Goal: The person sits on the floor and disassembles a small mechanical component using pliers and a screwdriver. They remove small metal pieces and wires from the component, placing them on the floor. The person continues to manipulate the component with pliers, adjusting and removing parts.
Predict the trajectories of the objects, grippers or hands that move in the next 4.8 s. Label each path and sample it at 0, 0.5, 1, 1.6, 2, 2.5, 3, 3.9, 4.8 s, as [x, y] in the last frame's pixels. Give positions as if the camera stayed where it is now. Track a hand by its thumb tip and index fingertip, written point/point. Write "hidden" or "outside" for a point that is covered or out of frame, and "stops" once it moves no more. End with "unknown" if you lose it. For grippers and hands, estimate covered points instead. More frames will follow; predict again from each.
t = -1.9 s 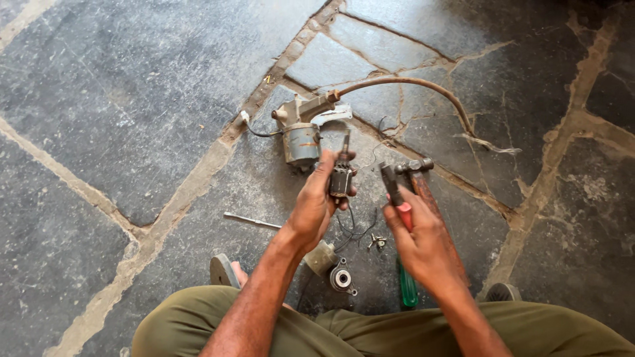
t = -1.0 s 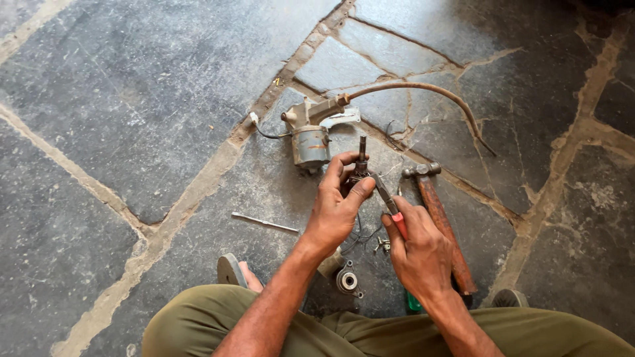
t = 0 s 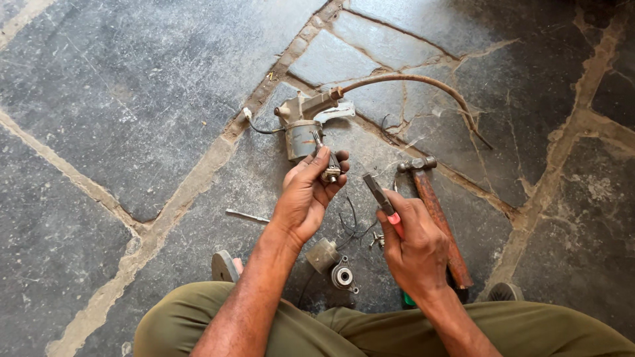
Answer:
small metal motor armature: [328, 165] [350, 171] [348, 170] [351, 180] [349, 187] [354, 213] [348, 164] [292, 155] [313, 162]
red-handled pliers: [389, 210] [431, 195] [432, 192] [389, 203] [388, 217] [395, 243] [389, 223] [403, 209] [422, 201]
left hand: [320, 149]/[333, 149] [340, 160]/[357, 143] [335, 158]/[360, 148] [339, 164]/[371, 161] [345, 161]/[377, 173] [361, 191]/[390, 201] [355, 176]/[343, 151] [281, 134]/[304, 138] [334, 169]/[324, 149]
right hand: [381, 214]/[387, 192] [412, 195]/[412, 181] [416, 196]/[420, 180] [388, 213]/[393, 176] [376, 223]/[376, 199] [397, 246]/[365, 256] [381, 226]/[362, 225] [388, 217]/[378, 209] [410, 205]/[405, 216]

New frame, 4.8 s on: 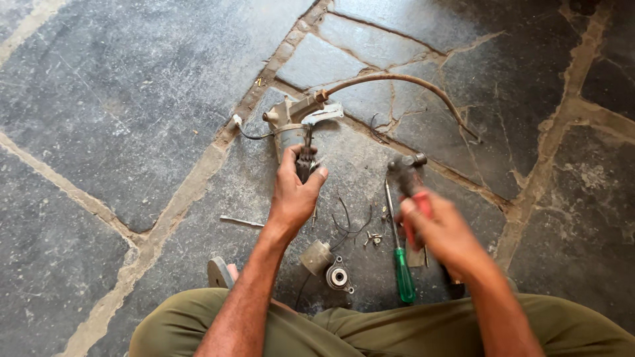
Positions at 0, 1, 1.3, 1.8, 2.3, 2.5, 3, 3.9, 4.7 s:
small metal motor armature: [305, 165] [348, 172] [295, 159] [314, 161] [313, 153] [320, 160] [316, 167] [343, 173] [362, 181]
red-handled pliers: [415, 198] [382, 209] [365, 218] [390, 203] [397, 198] [401, 201] [372, 217] [385, 211] [420, 197]
left hand: [326, 170]/[315, 152] [353, 177]/[352, 156] [282, 149]/[300, 145] [308, 155]/[318, 149] [302, 152]/[316, 138] [301, 155]/[324, 143] [303, 156]/[323, 145] [332, 164]/[352, 153] [370, 194]/[372, 164]
right hand: [403, 203]/[398, 214] [372, 216]/[381, 199] [355, 227]/[364, 208] [379, 210]/[384, 196] [385, 203]/[387, 191] [388, 207]/[394, 188] [367, 225]/[375, 186] [378, 216]/[387, 181] [403, 204]/[394, 187]

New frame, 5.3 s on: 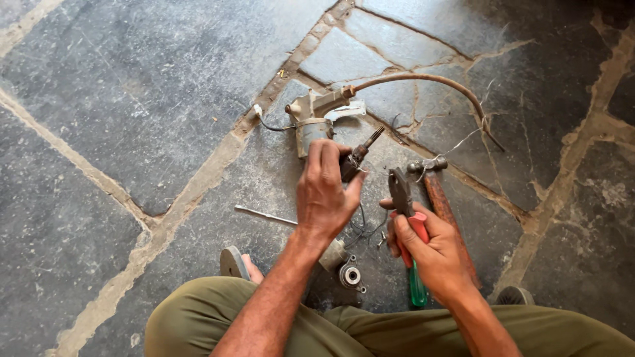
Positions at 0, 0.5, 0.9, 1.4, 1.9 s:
small metal motor armature: [352, 164] [337, 169] [335, 163] [361, 179] [366, 175]
red-handled pliers: [408, 214] [404, 212] [396, 214] [395, 208] [403, 210]
left hand: [364, 172]/[343, 151] [356, 172]/[334, 145] [354, 161]/[347, 149] [361, 166]/[373, 163] [382, 176]/[378, 163]
right hand: [398, 220]/[384, 206] [396, 223]/[405, 200] [387, 224]/[392, 193] [391, 218]/[400, 183] [396, 217]/[404, 186]

